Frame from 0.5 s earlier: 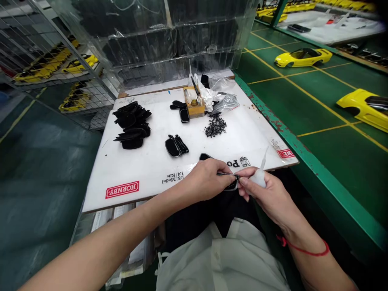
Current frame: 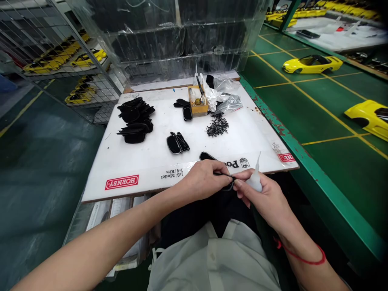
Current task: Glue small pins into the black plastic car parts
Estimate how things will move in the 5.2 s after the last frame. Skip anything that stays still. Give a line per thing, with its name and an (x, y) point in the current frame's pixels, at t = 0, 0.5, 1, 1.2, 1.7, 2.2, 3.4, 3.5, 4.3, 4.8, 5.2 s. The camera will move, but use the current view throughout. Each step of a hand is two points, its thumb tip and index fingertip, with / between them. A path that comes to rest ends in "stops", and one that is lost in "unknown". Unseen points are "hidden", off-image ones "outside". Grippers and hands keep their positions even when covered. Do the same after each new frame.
white glue bottle with long nozzle: (255, 180) (259, 171) (292, 183) (283, 185) (272, 180) (270, 180) (279, 152) (272, 138) (212, 90) (213, 89) (242, 87)
black plastic car door part: (227, 183) (221, 179) (221, 178) (221, 178) (222, 178) (222, 178) (220, 178) (220, 178) (194, 163) stops
thin metal rod tool: hidden hidden hidden hidden hidden hidden hidden hidden (196, 86) (200, 98) (213, 99)
left hand: (229, 178)/(230, 181) (225, 175)/(224, 177) (219, 176)/(222, 174) (217, 176)/(221, 175) (218, 175)/(222, 176) (218, 175)/(222, 176) (218, 176)/(222, 176) (217, 175)/(221, 175) (193, 161)/(195, 162) stops
right hand: (235, 180)/(234, 177) (254, 176)/(247, 166) (280, 176)/(282, 168) (273, 176)/(272, 172) (261, 172)/(262, 170) (259, 172)/(260, 171) (285, 140)/(275, 140) (275, 128)/(267, 132) (205, 94)/(205, 91) (204, 95)/(204, 92) (221, 91)/(223, 86)

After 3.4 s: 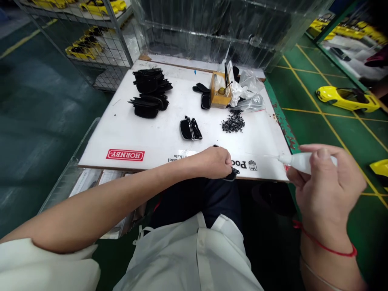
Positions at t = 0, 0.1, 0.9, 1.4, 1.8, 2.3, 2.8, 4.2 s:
white glue bottle with long nozzle: (303, 162) (298, 147) (243, 82) (243, 81) (287, 85) (269, 136) (269, 141) (291, 127)
black plastic car door part: (230, 175) (230, 174) (206, 154) (206, 154) (207, 154) (207, 154) (207, 155) (198, 157)
thin metal rod tool: hidden hidden (227, 73) (226, 88) (248, 91) (227, 138) (228, 140) (247, 127)
left hand: (229, 172)/(231, 173) (228, 171)/(230, 171) (206, 151)/(207, 152) (205, 151)/(207, 154) (206, 152)/(207, 155) (206, 152)/(207, 155) (206, 153)/(207, 154) (200, 155)/(204, 155)
right hand: (316, 152)/(301, 150) (307, 138)/(292, 141) (233, 85)/(234, 81) (231, 86)/(231, 83) (261, 84)/(264, 78) (245, 132)/(246, 126) (245, 138)/(246, 131) (267, 122)/(270, 118)

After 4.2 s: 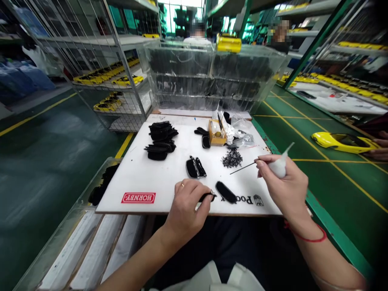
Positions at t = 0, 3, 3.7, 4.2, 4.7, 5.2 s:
white glue bottle with long nozzle: (279, 167) (235, 185) (253, 193) (255, 193) (258, 193) (258, 195)
black plastic car door part: (206, 197) (220, 205) (232, 213) (238, 215) (240, 215) (234, 201)
right hand: (259, 162)/(260, 158) (225, 192)/(223, 191) (236, 193)/(235, 194) (238, 195)/(238, 195) (242, 195)/(241, 193) (241, 192)/(243, 195)

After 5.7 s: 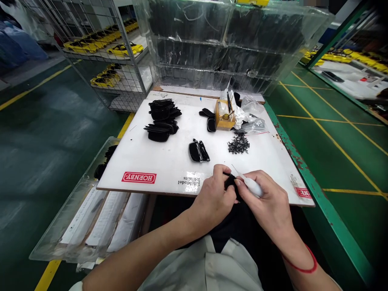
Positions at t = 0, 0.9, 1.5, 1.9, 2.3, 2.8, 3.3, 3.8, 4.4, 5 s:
white glue bottle with long nozzle: (252, 187) (256, 187) (257, 188) (257, 188) (258, 188) (259, 187) (259, 190) (259, 192) (263, 192) (264, 194)
black plastic car door part: (232, 187) (243, 207) (240, 208) (244, 208) (249, 210) (249, 210) (245, 210) (246, 212) (257, 215) (256, 216)
left hand: (232, 186)/(233, 176) (241, 188)/(243, 186) (240, 189)/(242, 187) (247, 189)/(248, 188) (249, 190)/(248, 187) (248, 189)/(250, 187) (245, 190)/(249, 190) (243, 192)/(248, 192) (250, 196)/(249, 191) (249, 196)/(249, 192)
right hand: (239, 182)/(240, 184) (242, 186)/(236, 183) (242, 187)/(238, 187) (244, 188)/(239, 189) (245, 190)/(244, 193) (247, 189)/(248, 193) (245, 191)/(246, 192) (246, 193)/(245, 194) (248, 192)/(248, 194) (248, 192)/(249, 194)

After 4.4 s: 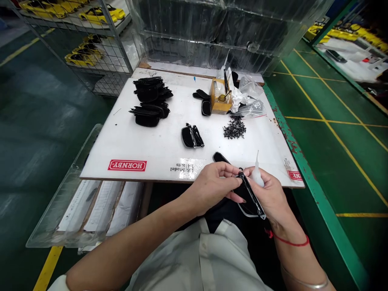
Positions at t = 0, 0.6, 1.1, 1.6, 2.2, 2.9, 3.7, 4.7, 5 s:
white glue bottle with long nozzle: (257, 176) (258, 178) (258, 179) (263, 190) (279, 173) (290, 185) (282, 182) stops
black plastic car door part: (250, 198) (249, 199) (242, 196) (238, 196) (234, 177) stops
left hand: (245, 180)/(243, 175) (243, 180)/(244, 177) (242, 176)/(244, 175) (239, 177)/(243, 177) (228, 166)/(230, 160) (227, 169)/(233, 160) stops
right hand: (242, 176)/(242, 178) (242, 177)/(243, 179) (243, 178)/(242, 177) (246, 186)/(243, 179) (273, 173)/(265, 161) (276, 175)/(278, 171) (272, 171)/(271, 169) stops

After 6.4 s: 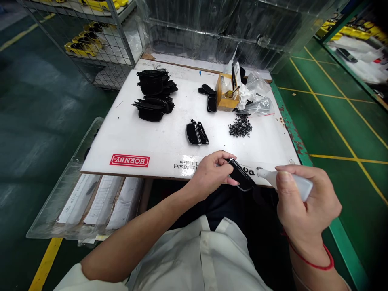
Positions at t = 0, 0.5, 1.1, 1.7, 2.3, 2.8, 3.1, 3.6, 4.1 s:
white glue bottle with long nozzle: (292, 184) (318, 174) (260, 87) (310, 112) (278, 149) (317, 140) (335, 138) (331, 128) (291, 74)
black plastic car door part: (241, 176) (241, 177) (232, 166) (231, 166) (232, 166) (233, 164) (236, 161) (232, 159) (179, 139)
thin metal rod tool: hidden hidden (239, 74) (263, 113) (242, 146) (261, 137) (271, 134) (270, 127) (259, 78)
left hand: (233, 167)/(239, 160) (232, 166)/(234, 159) (224, 156)/(224, 150) (223, 158)/(225, 150) (225, 157)/(226, 151) (228, 156)/(225, 151) (227, 158)/(225, 156) (222, 158)/(216, 156) (168, 133)/(162, 129)
right hand: (281, 173)/(280, 170) (326, 163)/(312, 160) (242, 89)/(243, 88) (280, 101)/(279, 97) (254, 142)/(252, 136) (283, 130)/(284, 124) (297, 124)/(300, 120) (296, 116)/(299, 110) (278, 66)/(275, 65)

